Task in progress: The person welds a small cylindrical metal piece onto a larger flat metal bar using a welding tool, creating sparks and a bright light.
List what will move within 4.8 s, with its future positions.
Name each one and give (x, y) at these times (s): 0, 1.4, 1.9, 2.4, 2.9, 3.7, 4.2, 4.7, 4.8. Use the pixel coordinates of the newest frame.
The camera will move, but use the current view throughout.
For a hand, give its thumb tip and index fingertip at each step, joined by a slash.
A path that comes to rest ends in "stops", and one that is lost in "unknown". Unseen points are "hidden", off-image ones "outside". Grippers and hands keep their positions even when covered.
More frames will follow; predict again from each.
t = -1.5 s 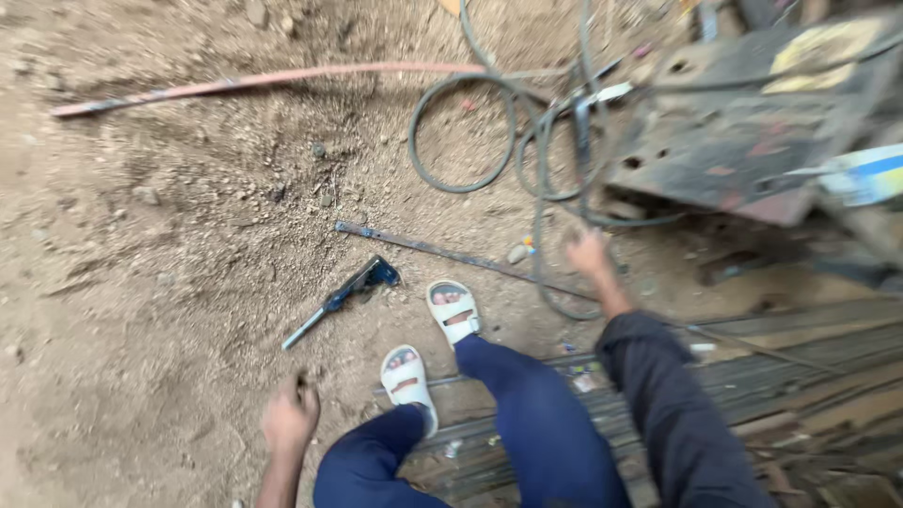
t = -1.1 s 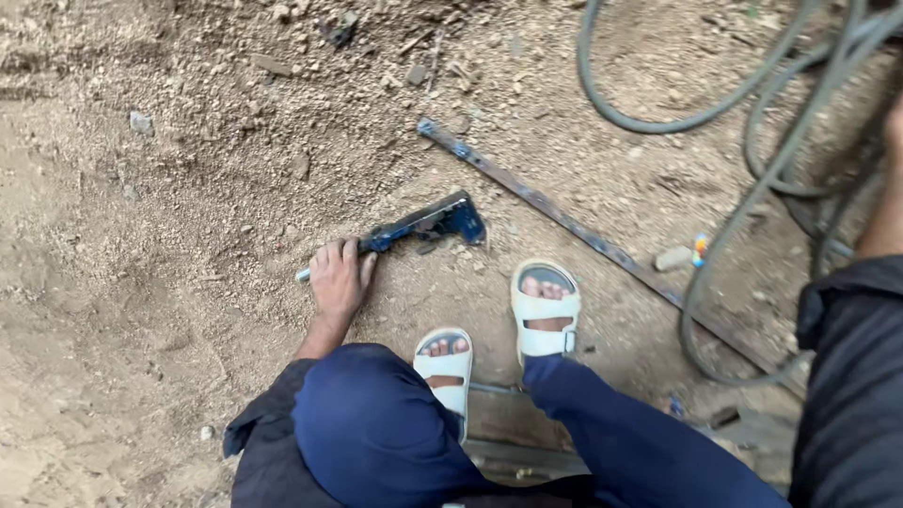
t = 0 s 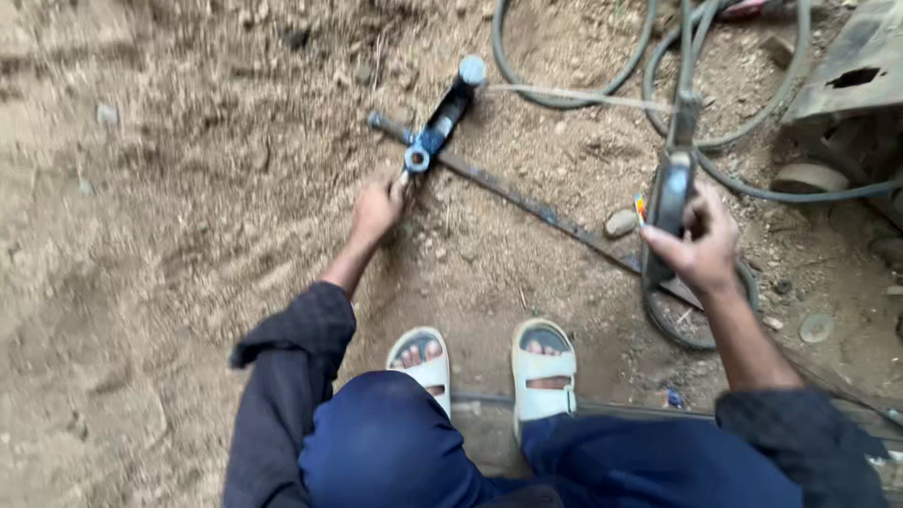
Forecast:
blue metal bracket with steel rod and cylinder: (435, 134) (459, 188) (459, 188) (459, 188) (431, 155) (436, 153) (440, 153) (423, 139) (417, 136)
welding electrode holder with rod: (672, 198) (624, 208) (642, 217) (617, 225) (614, 244) (595, 263) (596, 259) (608, 261) (635, 263)
left hand: (404, 178)/(398, 180) outside outside outside (413, 198)/(386, 195) (395, 206)/(385, 221) (400, 216)/(384, 223) (371, 199)/(349, 212) (365, 197)/(342, 213)
right hand: (648, 233)/(683, 221) (603, 228)/(647, 164) (617, 233)/(662, 169) (595, 243)/(638, 179) (584, 273)/(646, 201) (564, 294)/(614, 237) (568, 292)/(616, 231) (548, 299)/(601, 243) (563, 296)/(627, 251)

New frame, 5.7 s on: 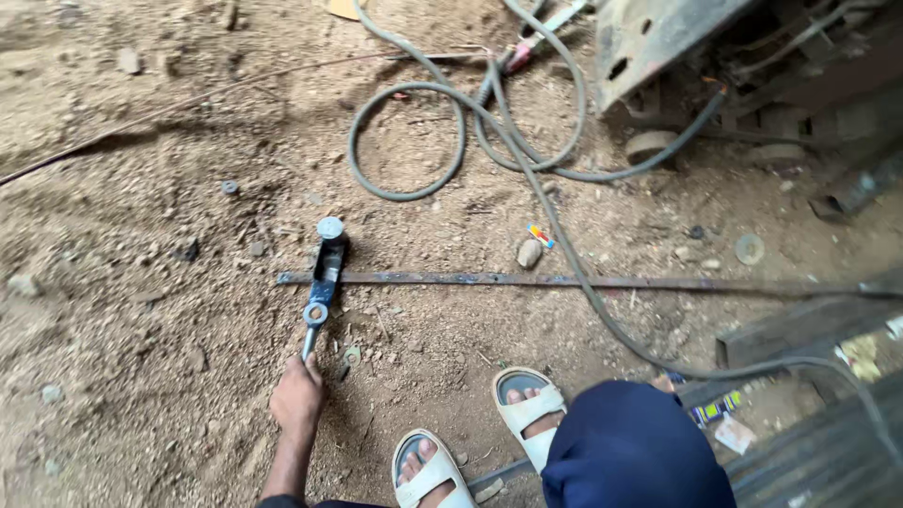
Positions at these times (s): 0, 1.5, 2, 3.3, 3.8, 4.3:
blue metal bracket with steel rod and cylinder: (320, 294) (365, 260) (347, 248) (371, 331) (358, 304) (362, 307)
long thin rusty metal strip: (233, 87) (233, 87) (323, 65) (402, 226) (398, 240) (402, 247)
grey welding cable: (508, 141) (573, 99) (578, 122) stops
left hand: (311, 356)/(304, 375) (371, 335)/(346, 331) (349, 323)/(350, 338) (387, 403)/(389, 412) (374, 368)/(374, 385) (372, 368)/(367, 382)
right hand: (763, 354)/(840, 309) (569, 81)/(576, 88) (520, 98)/(525, 77) (427, 198)/(440, 184) (435, 211)/(425, 169) (620, 262)/(638, 226)

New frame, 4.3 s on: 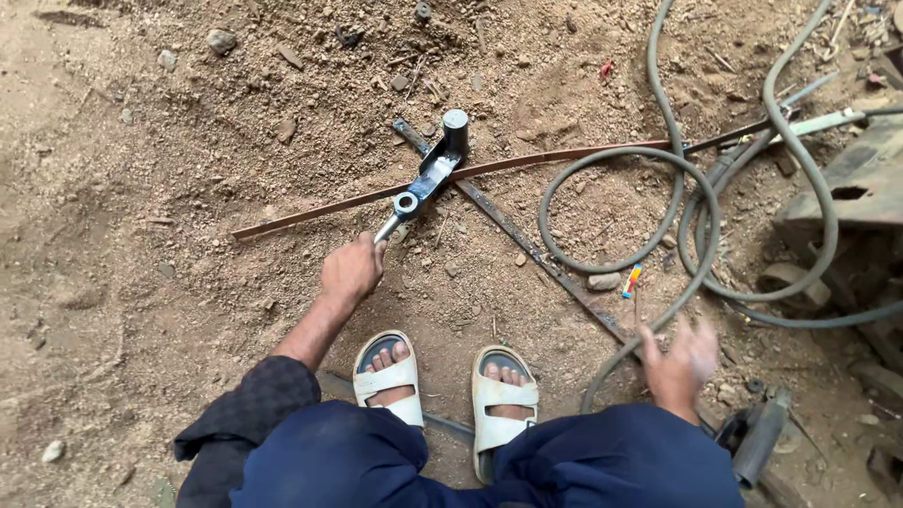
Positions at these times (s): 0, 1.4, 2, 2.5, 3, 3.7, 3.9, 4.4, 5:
welding electrode holder with rod: (759, 437) (518, 348) (552, 323) (560, 353) (554, 345) (572, 351) (571, 350) (573, 348) (615, 320)
right hand: (642, 328)/(681, 314) (517, 377)/(526, 329) (552, 327)/(543, 310) (557, 362)/(562, 340) (548, 351)/(554, 340) (565, 344)/(559, 345) (565, 345)/(561, 344) (563, 349)/(563, 343) (601, 314)/(609, 279)

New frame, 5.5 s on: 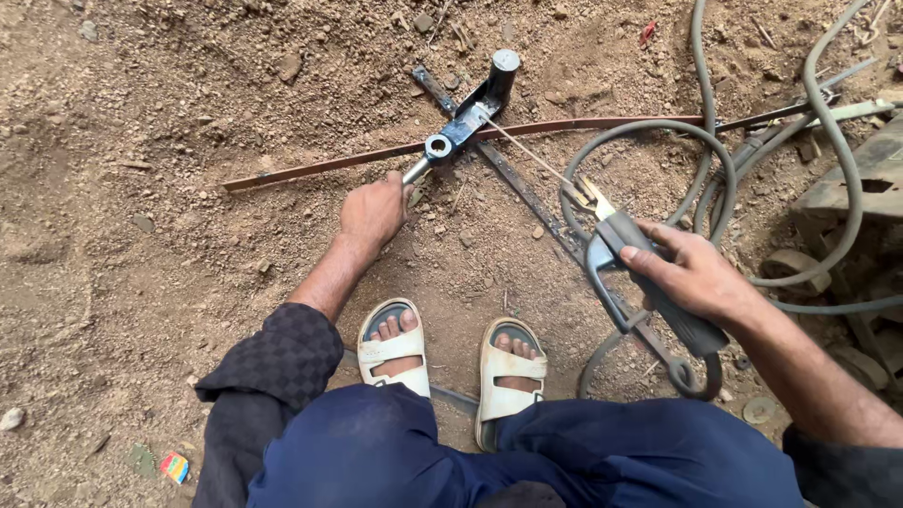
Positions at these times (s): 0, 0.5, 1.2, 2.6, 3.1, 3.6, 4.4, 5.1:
welding electrode holder with rod: (646, 268) (642, 260) (646, 271) (643, 270) (646, 267) (647, 258) (641, 253) (639, 251)
right hand: (623, 254)/(628, 225) (627, 247)/(625, 235) (617, 255)/(613, 238) (615, 253)/(622, 233) (621, 250)/(618, 231) (617, 238)/(625, 224) (611, 232)/(615, 228) (609, 231)/(614, 219)

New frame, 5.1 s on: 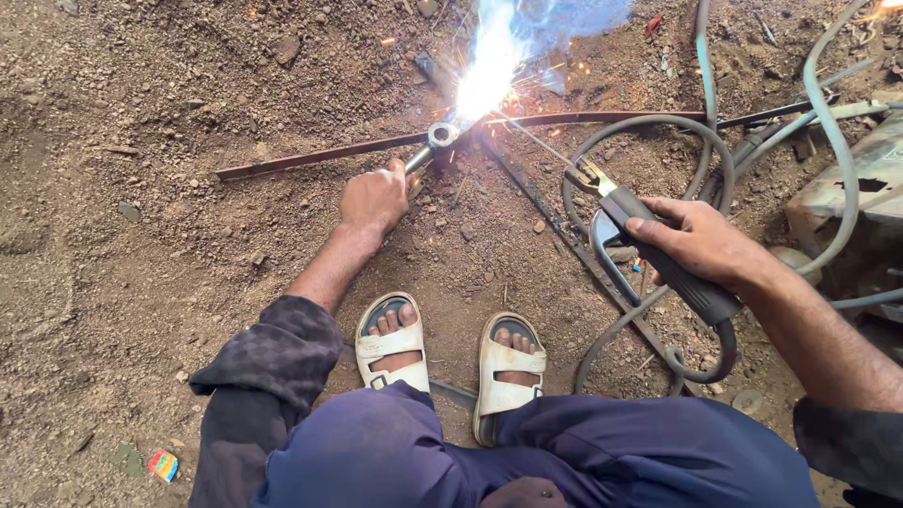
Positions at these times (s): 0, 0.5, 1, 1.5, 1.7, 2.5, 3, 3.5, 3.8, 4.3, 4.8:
welding electrode holder with rod: (655, 246) (655, 245) (654, 244) (654, 242) (652, 241) (649, 240) (648, 239) (645, 238) stops
right hand: (627, 224)/(628, 213) (626, 224)/(624, 212) (627, 225)/(626, 212) (628, 223)/(622, 219) (629, 222)/(623, 215) (622, 220)/(624, 201) (623, 219)/(620, 200) (618, 217)/(613, 205) (617, 219)/(611, 204) stops

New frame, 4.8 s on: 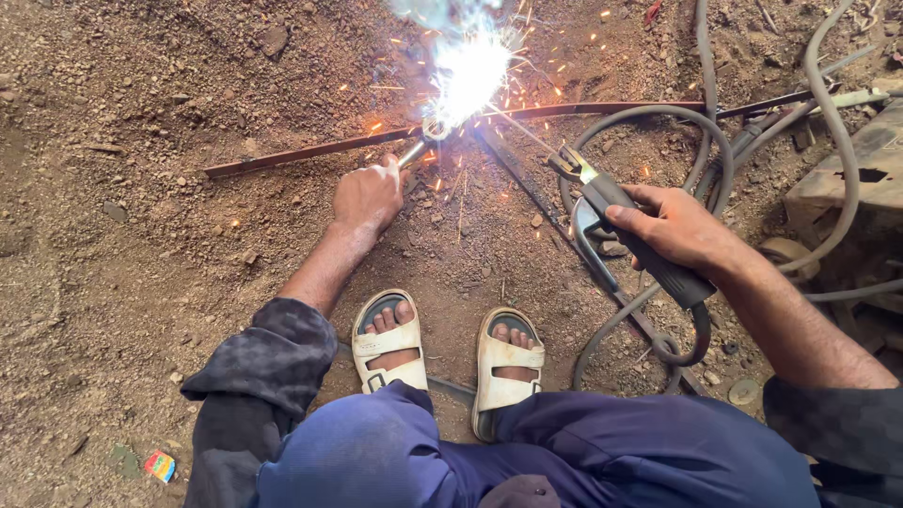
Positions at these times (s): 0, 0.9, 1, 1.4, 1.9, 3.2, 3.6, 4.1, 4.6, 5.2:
blue metal bracket with steel rod and cylinder: (442, 123) (449, 120) (447, 120) (442, 122) (445, 120) (437, 128) (452, 114) (526, 116) stops
welding electrode holder with rod: (636, 231) (632, 229) (631, 229) (626, 232) (627, 229) (639, 208) (684, 195) (714, 172) (755, 155) (686, 164)
left hand: (405, 173)/(384, 165) (406, 171)/(386, 171) (406, 171)/(386, 171) (403, 170)/(387, 169) (402, 171)/(386, 162) (400, 176)/(381, 177) (409, 174)/(380, 175) (678, 214)/(640, 181) (726, 189)/(734, 186) (639, 187)/(658, 186)
right hand: (609, 212)/(603, 199) (605, 212)/(602, 193) (603, 214)/(603, 195) (601, 217)/(597, 199) (604, 212)/(598, 195) (616, 196)/(609, 188) (671, 191)/(663, 171) (695, 202)/(715, 123) (711, 262)/(783, 152) (677, 224)/(711, 178)

